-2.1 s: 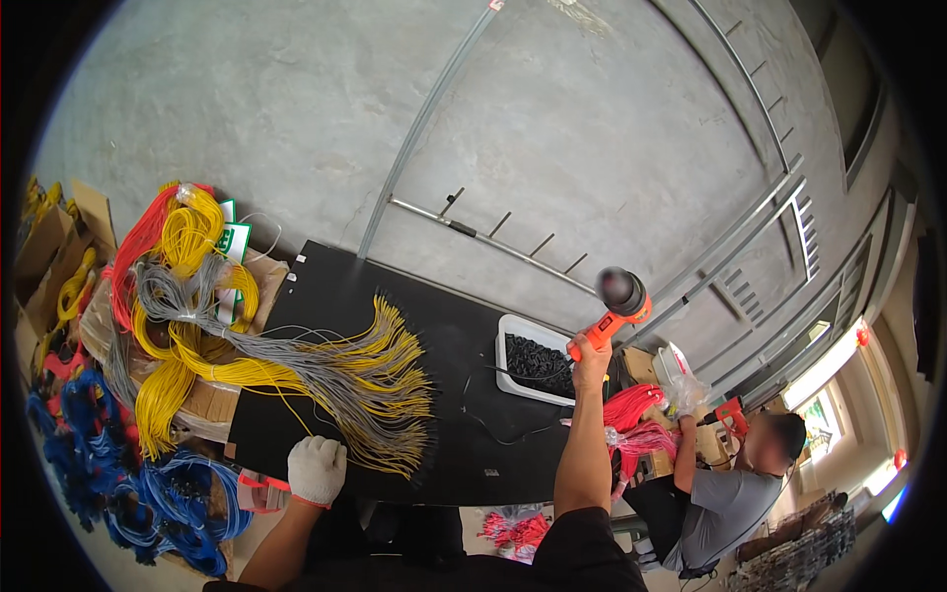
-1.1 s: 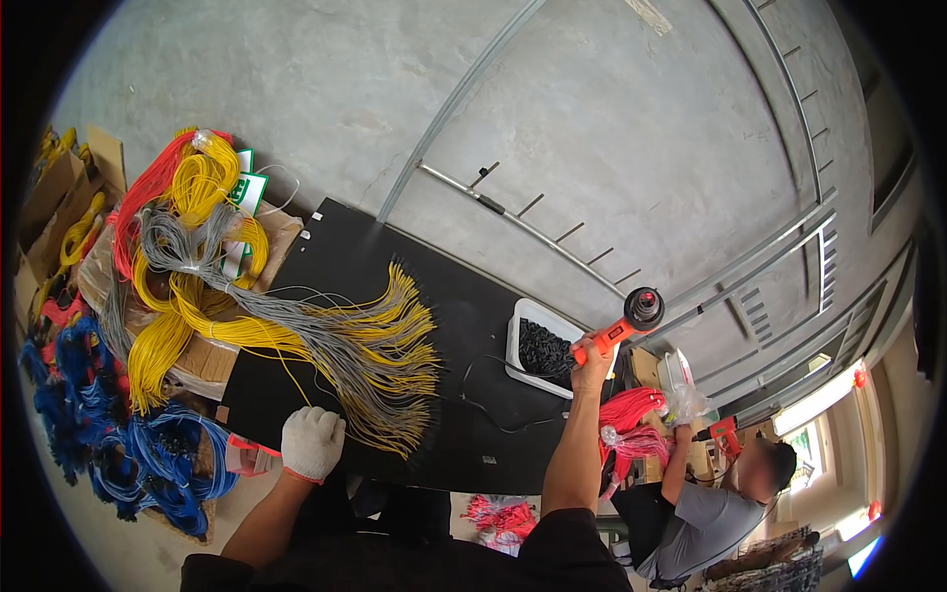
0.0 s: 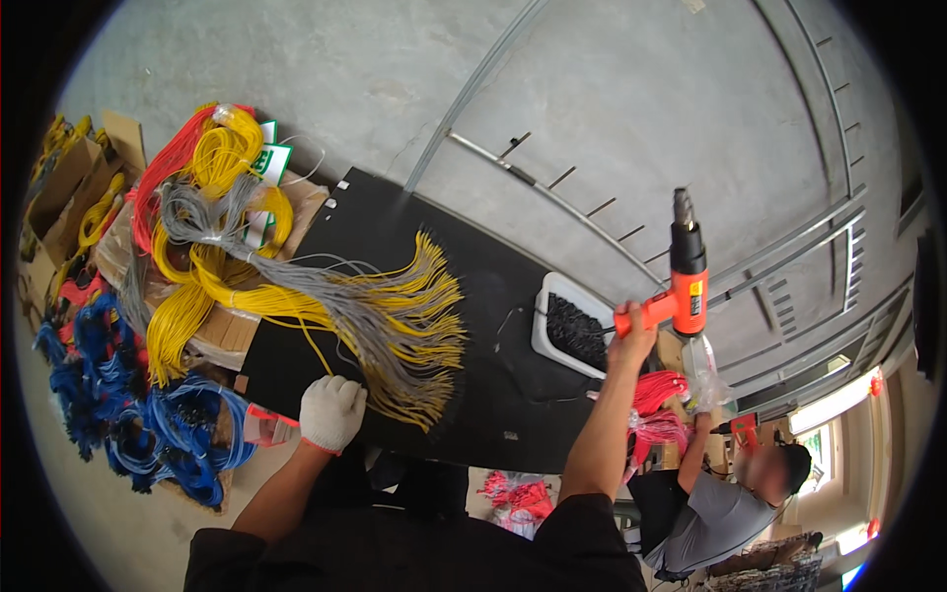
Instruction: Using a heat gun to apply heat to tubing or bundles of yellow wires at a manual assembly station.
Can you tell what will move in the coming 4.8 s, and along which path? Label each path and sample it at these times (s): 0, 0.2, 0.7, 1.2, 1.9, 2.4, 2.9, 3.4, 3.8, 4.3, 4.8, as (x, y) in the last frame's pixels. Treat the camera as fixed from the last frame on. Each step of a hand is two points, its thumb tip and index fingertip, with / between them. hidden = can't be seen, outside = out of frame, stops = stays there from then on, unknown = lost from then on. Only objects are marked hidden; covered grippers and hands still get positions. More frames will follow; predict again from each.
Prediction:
orange heat gun: (688, 289) (694, 289) (725, 351) (713, 506) (625, 512) (658, 503) (632, 471) (569, 493) (571, 499) (592, 490) (600, 506)
left hand: (361, 392)/(355, 395) (361, 389)/(356, 392) (358, 388)/(354, 390) (355, 384)/(352, 385) (349, 374)/(348, 376) (517, 480)/(530, 469) (482, 534)/(506, 514) (482, 296)/(510, 303) (474, 318)/(502, 322) (419, 302)/(448, 305) (403, 321)/(426, 316)
right hand: (634, 303)/(643, 303) (642, 303)/(651, 298) (675, 371)/(691, 361) (691, 525)/(697, 522) (582, 528)/(597, 508) (618, 522)/(632, 498) (591, 499)/(599, 485) (542, 524)/(550, 507) (554, 525)/(557, 516) (565, 520)/(570, 494) (579, 530)/(597, 496)

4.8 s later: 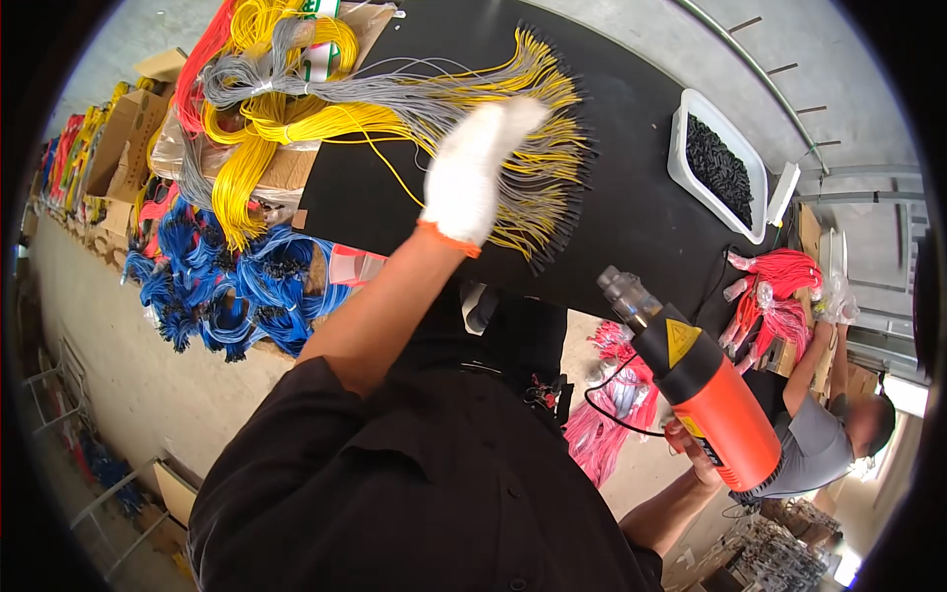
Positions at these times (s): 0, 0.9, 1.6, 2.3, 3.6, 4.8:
left hand: (486, 108)/(524, 107) (441, 316)/(428, 332) (442, 306)/(435, 329) (438, 302)/(436, 325) stops

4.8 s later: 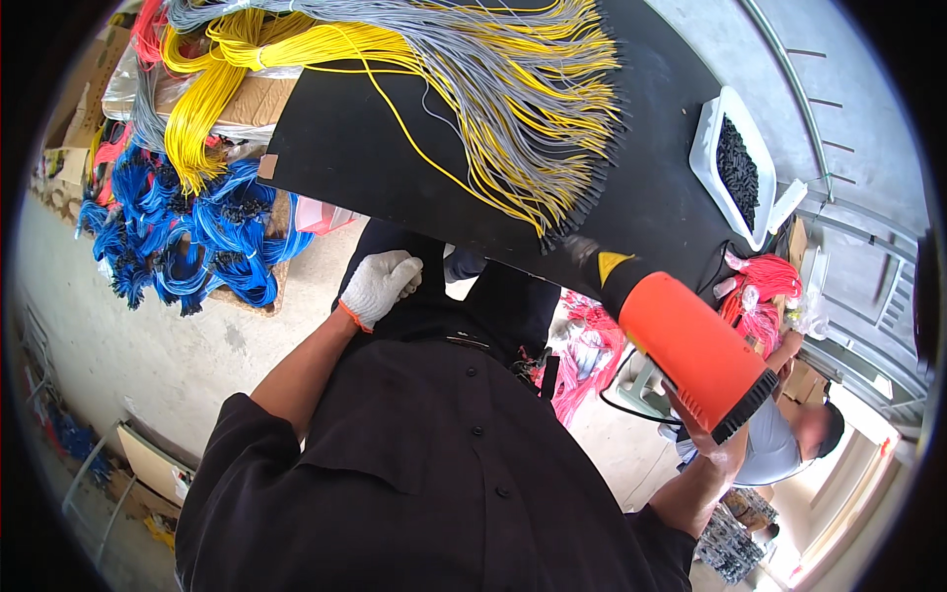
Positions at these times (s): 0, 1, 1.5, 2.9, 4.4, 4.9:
orange heat gun: hidden (676, 335) (678, 332) (669, 332) (673, 316) (690, 294)

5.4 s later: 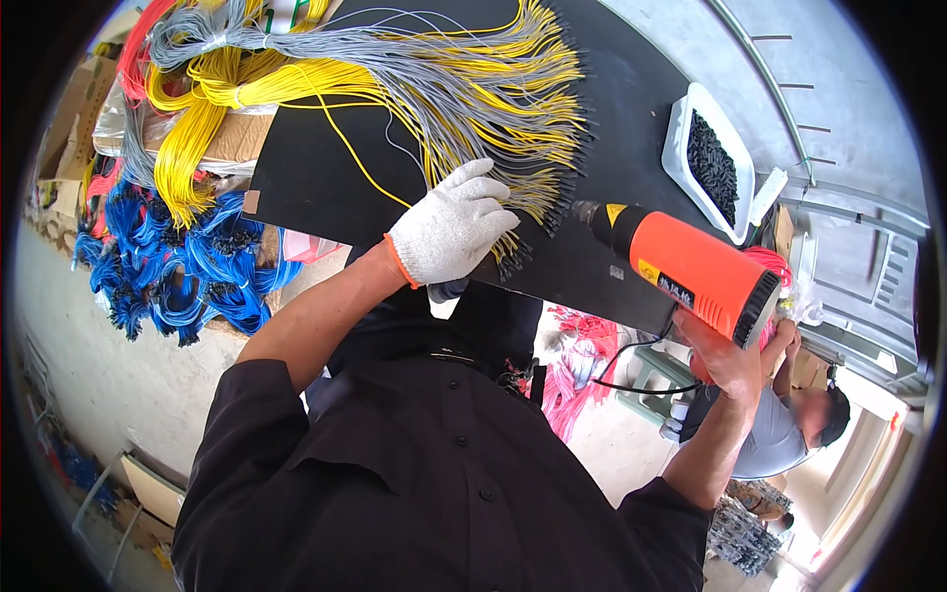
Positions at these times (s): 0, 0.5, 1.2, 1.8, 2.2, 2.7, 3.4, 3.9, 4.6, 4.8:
orange heat gun: (682, 266) (688, 243) (673, 281) (689, 249) (679, 265) (672, 290) (672, 292) (667, 297) (680, 282) (679, 281)
left hand: (488, 234)/(511, 223) (493, 234)/(510, 224) (490, 231)/(512, 221) (491, 225)/(512, 210) (492, 226)/(513, 211) (496, 225)/(517, 210) (503, 231)/(521, 218) (504, 246)/(513, 234) (505, 255)/(510, 245) (511, 247)/(515, 236)
right hand: (675, 322)/(696, 279) (685, 290)/(694, 278) (665, 346)/(688, 289) (685, 303)/(700, 274) (679, 320)/(707, 267) (679, 342)/(705, 285) (680, 348)/(740, 290) (700, 340)/(750, 301) (677, 337)/(696, 297) (676, 334)/(695, 294)

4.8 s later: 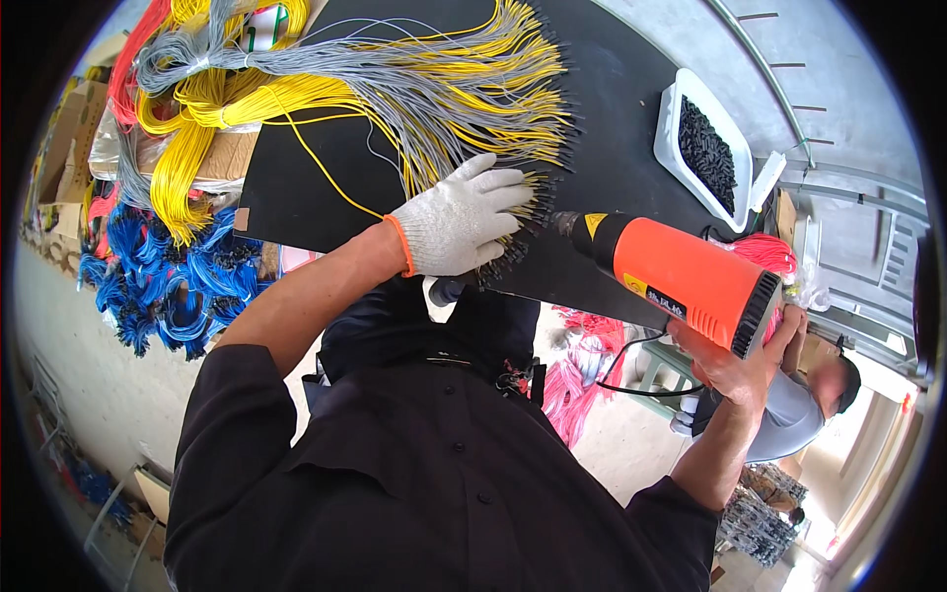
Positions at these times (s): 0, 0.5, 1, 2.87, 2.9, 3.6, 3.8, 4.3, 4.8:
orange heat gun: (673, 274) (675, 272) (667, 270) (680, 213) (679, 216) (679, 212) (694, 212) (692, 193) (695, 173)
left hand: (500, 248)/(503, 237) (492, 256)/(502, 241) (489, 244)/(494, 226) (409, 342)/(391, 339) (411, 341)/(396, 338) (499, 218)/(506, 190) (501, 240)/(513, 215) (442, 270)/(463, 238) (313, 195)/(312, 190)
right hand: (672, 329)/(690, 287) (676, 327)/(695, 283) (669, 326)/(686, 282) (689, 276)/(698, 249) (689, 276)/(698, 249) (682, 270)/(693, 249) (695, 267)/(705, 249) (698, 244)/(701, 239) (698, 226)/(703, 221)

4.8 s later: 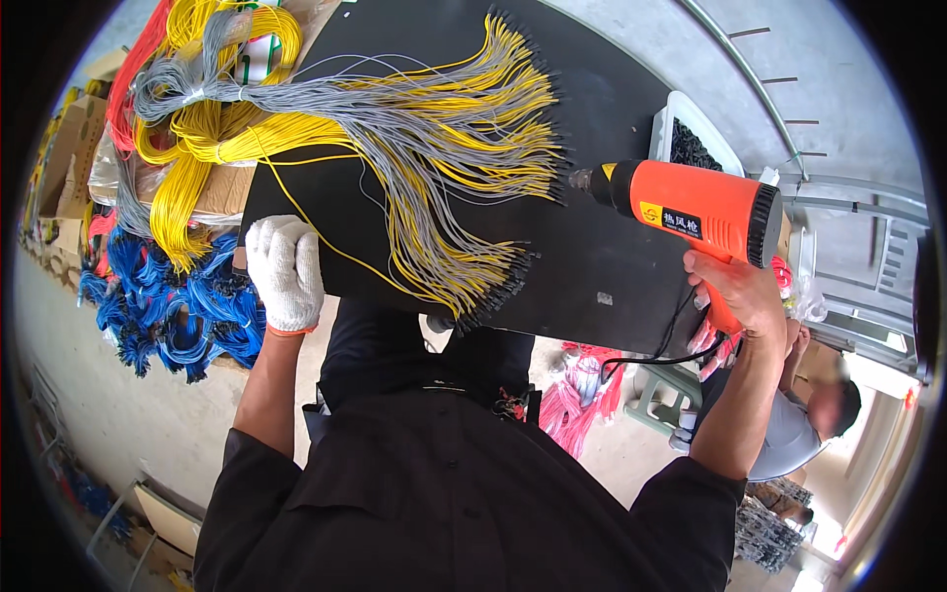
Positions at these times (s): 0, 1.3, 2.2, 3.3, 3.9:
orange heat gun: (685, 204) (689, 234) (682, 218) (673, 186) (685, 206)
left hand: (309, 235)/(308, 231) (521, 234)/(525, 217) (516, 227)/(522, 207) (326, 237)/(325, 213) (503, 213)/(518, 186)
right hand: (688, 257)/(693, 252) (692, 285)/(699, 270) (686, 270)/(692, 259) (688, 235)/(692, 229) (694, 259)/(700, 245)

